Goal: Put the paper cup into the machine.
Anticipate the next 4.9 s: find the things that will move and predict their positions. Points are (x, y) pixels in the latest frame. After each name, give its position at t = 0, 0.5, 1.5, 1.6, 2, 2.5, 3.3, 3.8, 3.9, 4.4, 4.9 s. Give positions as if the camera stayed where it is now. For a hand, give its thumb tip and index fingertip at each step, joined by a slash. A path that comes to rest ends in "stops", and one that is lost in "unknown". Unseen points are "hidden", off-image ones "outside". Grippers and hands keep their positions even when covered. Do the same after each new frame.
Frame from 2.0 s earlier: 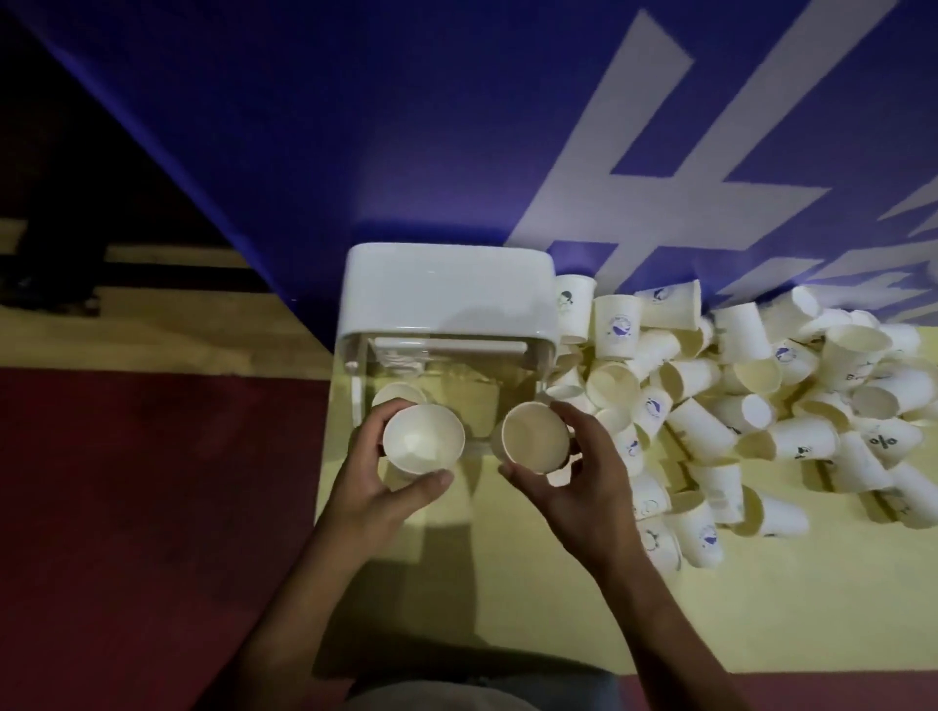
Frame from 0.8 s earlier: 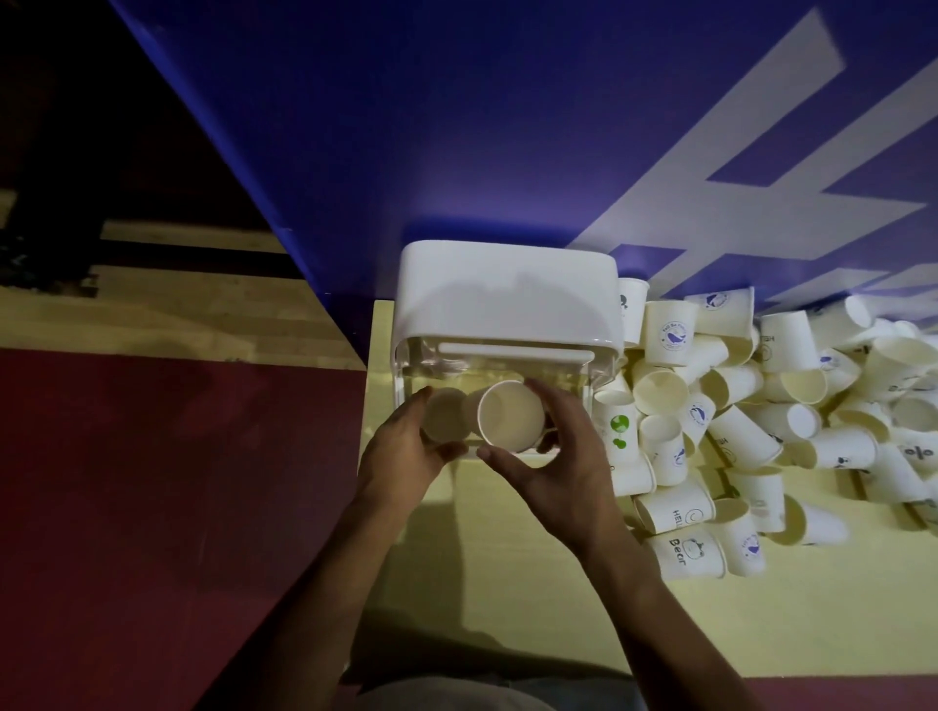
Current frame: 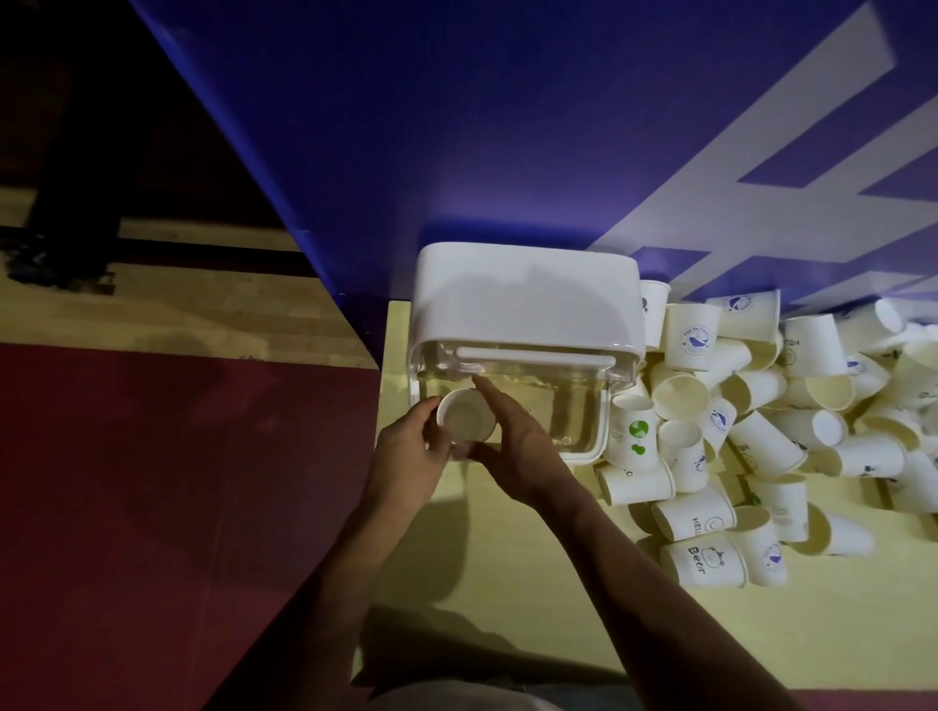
paper cup with HELLO print: (813, 346) (813, 346) (813, 346) (813, 346) (813, 346) (836, 325) (859, 385) (845, 412) (820, 418) (608, 438) (464, 427)
paper cup with Deer print: (917, 372) (917, 372) (917, 372) (917, 372) (917, 372) (917, 372) outside outside outside (704, 431) (570, 427)
left hand: (444, 425)/(444, 397) (453, 426)/(443, 401) (870, 475)/(841, 418) (892, 463)/(861, 403) (889, 385)/(820, 351) (874, 355)/(826, 325) (915, 410)/(856, 350) (899, 441)/(845, 370) (870, 447)/(821, 376) (650, 474)/(605, 401) (491, 459)/(452, 401)
right hand: (458, 449)/(475, 381) (462, 450)/(491, 381) (888, 529)/(887, 507) (915, 526)/(911, 504) outside outside outside outside (932, 447)/outside (685, 462)/(733, 396) (545, 457)/(593, 394)

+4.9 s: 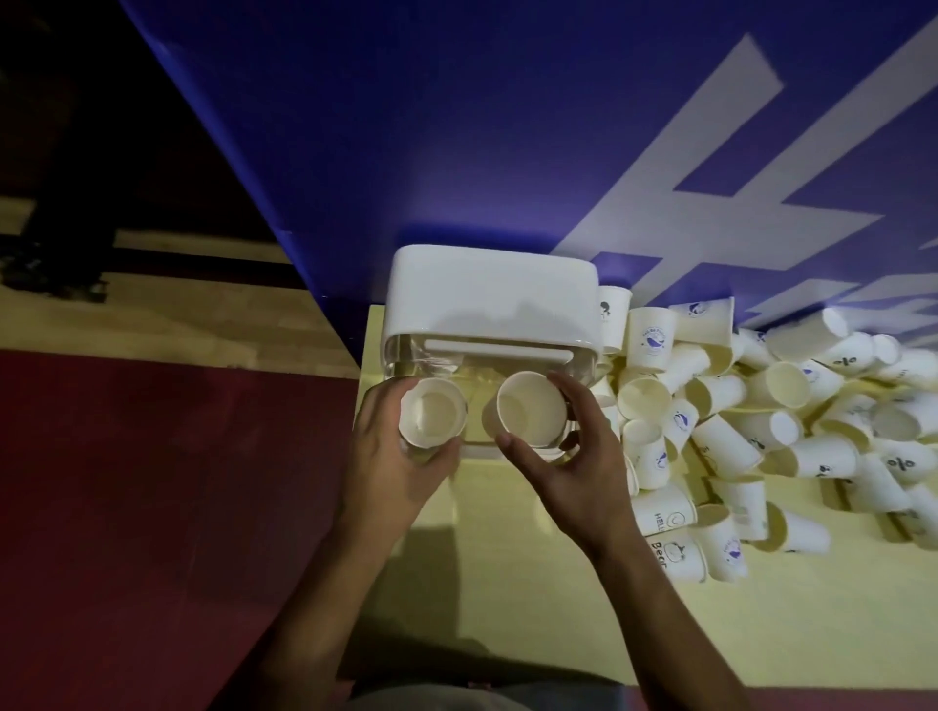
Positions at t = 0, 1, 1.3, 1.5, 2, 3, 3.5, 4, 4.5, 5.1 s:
paper cup with Deer print: (529, 410) (446, 406) (434, 409) stops
paper cup with blue logo: (703, 321) (703, 321) (703, 321) (703, 321) (703, 321) (703, 321) (703, 321) (728, 321) (812, 394) (812, 412)
paper cup with blue logo: (806, 334) (806, 334) (806, 334) (806, 334) (806, 334) (806, 334) (806, 334) (806, 334) (812, 334) (902, 394)
left hand: (456, 442)/(420, 386) (410, 431)/(399, 384) (404, 404)/(411, 385) (410, 413)/(415, 389) (415, 416)/(414, 388) (685, 445)/(665, 402) (763, 374)/(744, 311) (751, 345)/(741, 293) (850, 417)/(811, 358) (856, 441)/(807, 380)
right hand: (503, 436)/(549, 379) (426, 434)/(462, 372) (424, 432)/(451, 376) (434, 431)/(452, 373) (442, 429)/(458, 377) (714, 477)/(725, 452) (852, 494)/(851, 470) (865, 440)/(863, 424) (795, 348)/(825, 331) (866, 418)/(922, 396)

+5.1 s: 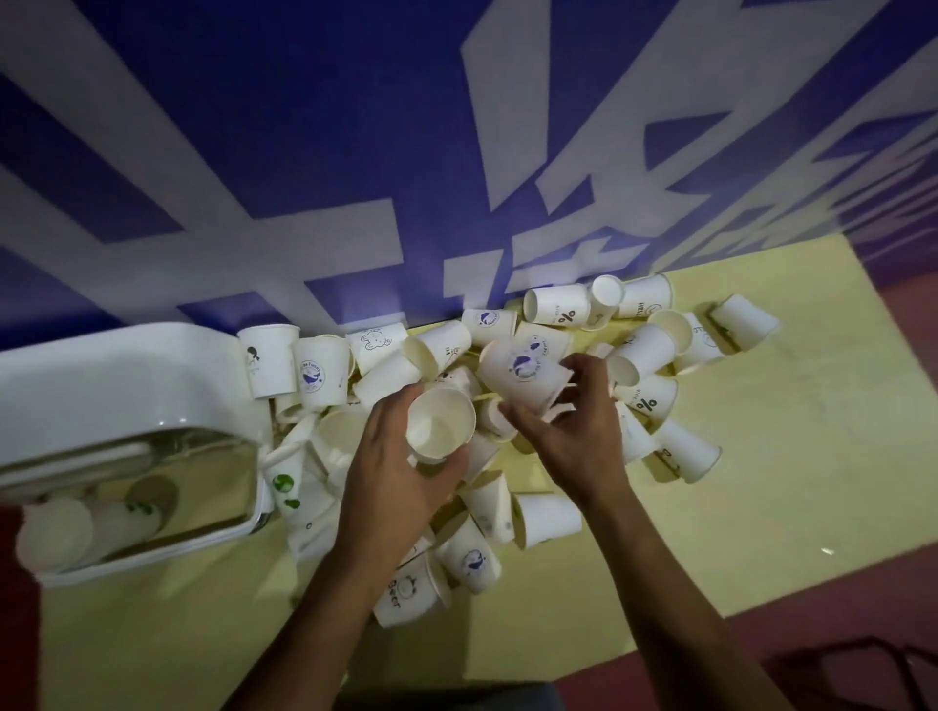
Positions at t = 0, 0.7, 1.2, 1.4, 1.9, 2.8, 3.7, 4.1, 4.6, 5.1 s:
paper cup with blue logo: (440, 422) (93, 567) outside (31, 540) (54, 536) hidden hidden hidden hidden hidden
paper cup with blue logo: (525, 374) (165, 536) (28, 562) (27, 555) outside (50, 539) stops
paper cup with small lettering: (495, 418) (495, 418) (495, 418) (495, 418) (495, 418) (495, 418) (495, 418) (495, 418) (495, 418) (507, 388)
left hand: (469, 448)/(424, 389) (107, 609)/(47, 541) outside (36, 574)/outside (69, 571)/(13, 508) (27, 562)/(29, 524) (248, 543)/(239, 482) (472, 459)/(440, 399) (537, 424)/(508, 373) (511, 389)/(483, 393)
right hand: (503, 407)/(559, 364) (136, 575)/(183, 497) outside/(43, 521) (2, 596)/(38, 520) outside/(10, 514) (44, 574)/(50, 496) (345, 525)/(358, 488) (520, 493)/(531, 459) (594, 442)/(598, 421) (668, 341)/(687, 354)

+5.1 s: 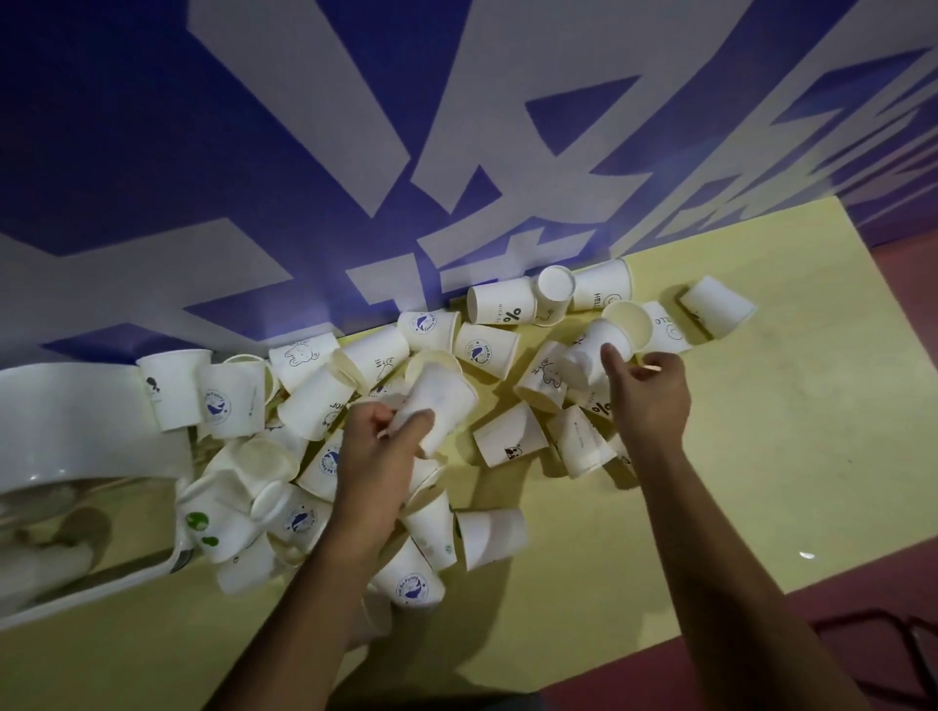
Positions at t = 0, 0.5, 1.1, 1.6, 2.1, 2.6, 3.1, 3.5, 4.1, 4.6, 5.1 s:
paper cup with small lettering: (434, 406) (419, 397) (355, 457) (93, 584) outside outside outside hidden hidden hidden hidden
white paper cup: (594, 353) (593, 352) (468, 433) (233, 540) outside outside outside outside outside outside outside
left hand: (428, 412)/(402, 416) (417, 413)/(408, 364) (354, 484)/(317, 441) (74, 634)/(39, 550) outside outside outside outside outside outside (35, 622)/(54, 565)
right hand: (613, 344)/(638, 356) (578, 330)/(632, 316) (431, 477)/(478, 397) (159, 611)/(212, 512) outside outside outside outside outside outside (205, 576)/(218, 540)

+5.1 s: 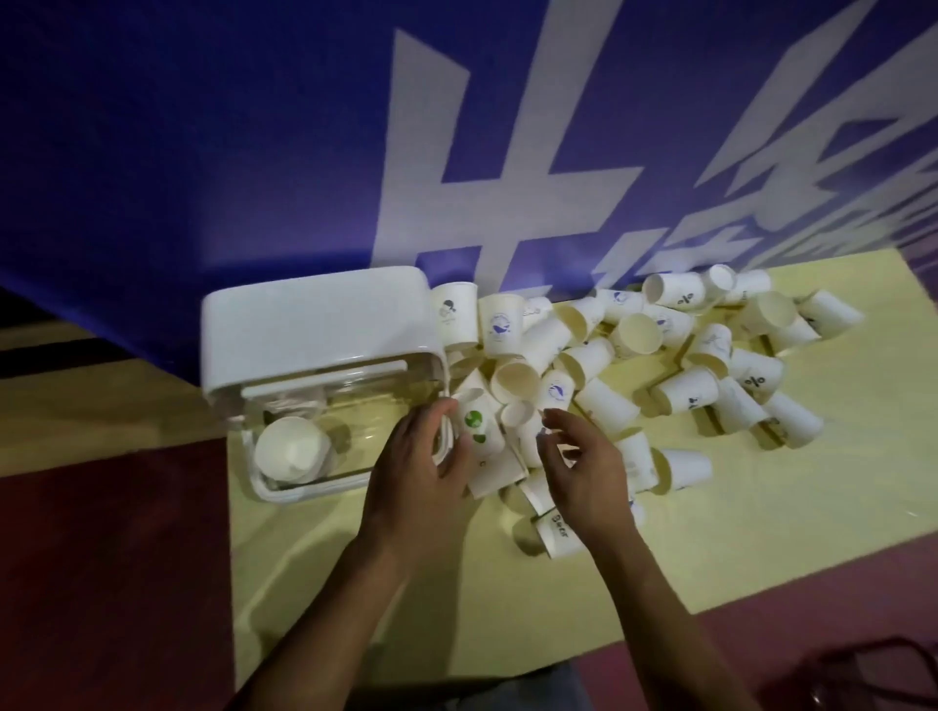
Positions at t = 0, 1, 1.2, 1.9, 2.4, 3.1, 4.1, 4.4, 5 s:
paper cup with blue logo: (501, 324) (547, 315) (583, 332) (572, 361) (358, 460) (287, 446) hidden hidden hidden
white paper cup: (636, 336) (636, 336) (638, 333) (653, 345) (447, 432) (370, 440) (289, 442) stops
left hand: (466, 435)/(458, 404) (574, 316)/(541, 280) (603, 336)/(575, 299) (598, 382)/(563, 328) (387, 495)/(330, 427) (312, 468)/(269, 416) (248, 454)/(261, 429) (261, 458)/(267, 426) (238, 461)/(236, 433)
right hand: (542, 436)/(544, 413) (652, 349)/(674, 316) (629, 345)/(649, 308) (643, 359)/(669, 313) (428, 461)/(460, 393) (339, 472)/(377, 407) (258, 473)/(295, 402) (263, 472)/(295, 401) (284, 466)/(321, 393)

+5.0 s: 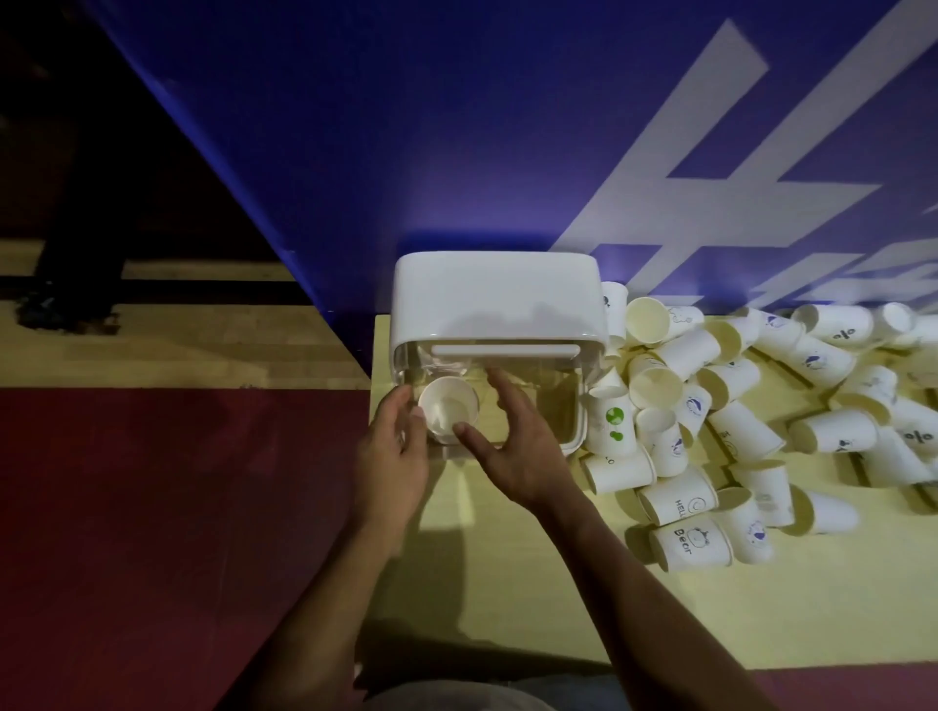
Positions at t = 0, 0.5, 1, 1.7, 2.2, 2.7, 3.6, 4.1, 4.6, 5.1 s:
paper cup with black lettering: (734, 336) (734, 336) (734, 336) (744, 329) (821, 379) (805, 393) (552, 414) (541, 403) (533, 405) hidden
paper cup with small black print: (838, 431) (838, 431) (838, 431) (838, 431) (830, 431) (838, 434) (641, 418) (624, 412) (580, 401) (547, 414)
left hand: (416, 412)/(411, 386) (664, 446)/(659, 413) (822, 415)/(798, 374) (745, 352)/(730, 310) (850, 405)/(821, 348) (836, 413)/(803, 360) (588, 441)/(544, 383) (558, 429)/(536, 379) (537, 433)/(514, 385) (524, 397)/(521, 385)
right hand: (457, 424)/(491, 364) (717, 467)/(734, 438) (867, 473)/(872, 448) (902, 426)/(903, 413) (860, 424)/(865, 428) (850, 430)/(863, 438) (631, 435)/(661, 383) (604, 432)/(642, 377) (571, 424)/(606, 376) (528, 439)/(553, 390)

